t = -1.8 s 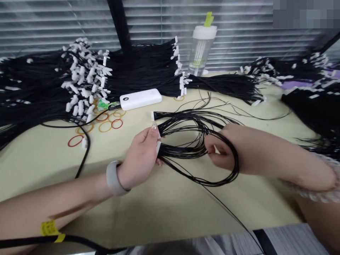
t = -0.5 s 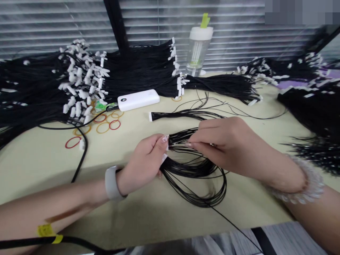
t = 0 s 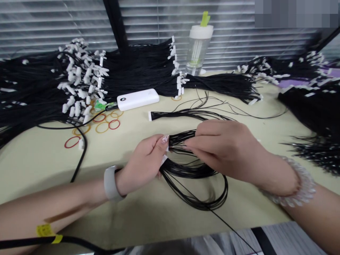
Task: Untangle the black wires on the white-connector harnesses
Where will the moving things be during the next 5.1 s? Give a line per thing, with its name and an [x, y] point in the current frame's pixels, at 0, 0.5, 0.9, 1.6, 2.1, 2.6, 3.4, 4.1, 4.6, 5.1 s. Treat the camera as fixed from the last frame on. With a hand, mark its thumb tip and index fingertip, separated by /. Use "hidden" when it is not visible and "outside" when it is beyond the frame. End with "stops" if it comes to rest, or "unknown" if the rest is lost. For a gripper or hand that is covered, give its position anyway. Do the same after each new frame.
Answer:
black wire harness with white connectors: [190, 167] [189, 169] [188, 168] [189, 171] [188, 158] [185, 146] [186, 159] [187, 168] [186, 170] [185, 170]
left hand: [169, 136]/[165, 156] [168, 135]/[164, 156] [168, 136]/[164, 157] [170, 136]/[165, 157] [162, 131]/[161, 148] [155, 126]/[158, 141] [164, 133]/[161, 151] [169, 137]/[164, 155] stops
right hand: [196, 145]/[189, 150] [193, 146]/[188, 150] [192, 148]/[185, 149] [189, 148]/[188, 150] [192, 149]/[208, 135] [216, 135]/[219, 142] [191, 139]/[179, 139] [186, 142]/[183, 144] [188, 146]/[183, 154] [192, 147]/[187, 156]

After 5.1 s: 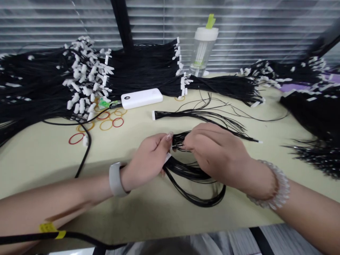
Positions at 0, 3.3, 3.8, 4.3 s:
black wire harness with white connectors: [190, 169] [143, 55] hidden hidden
left hand: [175, 134]/[169, 154] [92, 63]/[90, 56] [115, 70]/[110, 61] unknown

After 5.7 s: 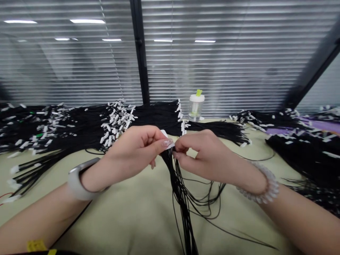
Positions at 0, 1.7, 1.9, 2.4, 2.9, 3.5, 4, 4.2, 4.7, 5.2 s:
black wire harness with white connectors: hidden [144, 123] [152, 117] [175, 139] hidden hidden hidden hidden hidden hidden
left hand: [171, 142]/[165, 152] [122, 110]/[118, 114] [134, 114]/[128, 119] [153, 124]/[153, 130] [159, 124]/[161, 138] [165, 131]/[174, 134] [166, 133]/[175, 136] [166, 133]/[176, 139] [167, 132]/[172, 147] [168, 149]/[173, 148]
right hand: [180, 154]/[182, 159] [203, 118]/[200, 120] [244, 91]/[210, 93] [309, 63]/[248, 108] [187, 136]/[176, 133] [176, 147]/[178, 152] [177, 148]/[185, 154] [178, 148]/[185, 154] [174, 153]/[173, 160] [175, 146]/[172, 159]

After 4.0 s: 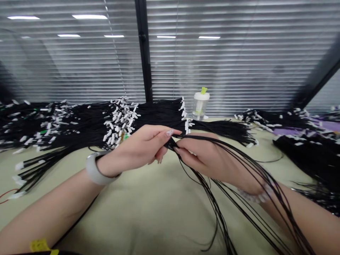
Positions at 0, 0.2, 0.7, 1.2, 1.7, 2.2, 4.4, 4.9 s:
black wire harness with white connectors: [206, 178] [206, 179] [207, 182] [208, 179] [210, 184] [209, 187] [198, 143] [192, 142]
left hand: [173, 133]/[182, 136] [174, 133]/[184, 140] [175, 132]/[180, 148] [176, 150]/[180, 149] [182, 152]/[177, 147] [183, 152]/[179, 148] [175, 143]/[175, 132] [180, 144]/[183, 142]
right hand: [184, 149]/[193, 156] [185, 149]/[193, 155] [182, 154]/[180, 161] [183, 147]/[179, 161] [182, 153]/[185, 165] [185, 154]/[186, 157] [339, 71]/[265, 86] unknown

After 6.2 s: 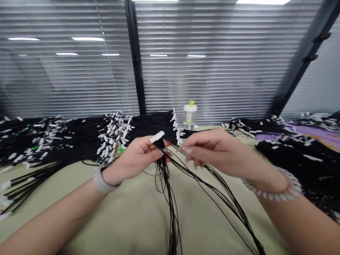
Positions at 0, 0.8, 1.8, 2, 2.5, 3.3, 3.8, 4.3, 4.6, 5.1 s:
black wire harness with white connectors: [183, 174] [171, 191] [187, 173] [188, 173] [186, 163] [181, 156] [172, 160] [180, 168] [190, 173] [198, 162]
left hand: [166, 151]/[169, 147] [168, 154]/[167, 152] [162, 145]/[160, 147] [162, 145]/[163, 146] [157, 145]/[168, 143] [160, 150]/[173, 137] [159, 144]/[167, 138] [160, 155]/[166, 149] [175, 166]/[174, 159] [192, 146]/[191, 143]
right hand: [187, 150]/[183, 157] [169, 169]/[174, 170] [180, 158]/[183, 164] [181, 157]/[185, 162] [190, 142]/[190, 146] [191, 148]/[189, 156] [185, 167]/[185, 160] [197, 180]/[194, 174] [214, 183]/[210, 175] [245, 158]/[243, 152]

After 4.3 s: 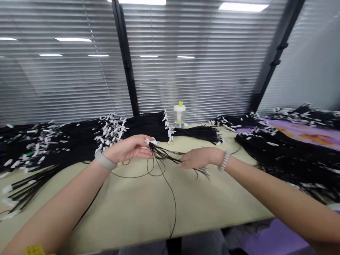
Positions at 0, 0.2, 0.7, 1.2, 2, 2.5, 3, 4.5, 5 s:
black wire harness with white connectors: [170, 157] [179, 161] [185, 153] [228, 125] [178, 177] [176, 181] [173, 175] [174, 184] [176, 180]
left hand: [153, 147]/[158, 143] [165, 154]/[164, 151] [177, 138]/[177, 136] [189, 128]/[189, 133] [154, 153]/[156, 165] [157, 156]/[155, 169] [152, 155]/[153, 165] [159, 159]/[156, 172] [158, 159]/[156, 170]
right hand: [184, 166]/[183, 162] [198, 167]/[195, 163] [222, 147]/[221, 143] [319, 84]/[291, 92] [163, 158]/[172, 163] [172, 157]/[178, 160] [164, 184]/[173, 185] [164, 175]/[165, 182] [198, 133]/[196, 130]

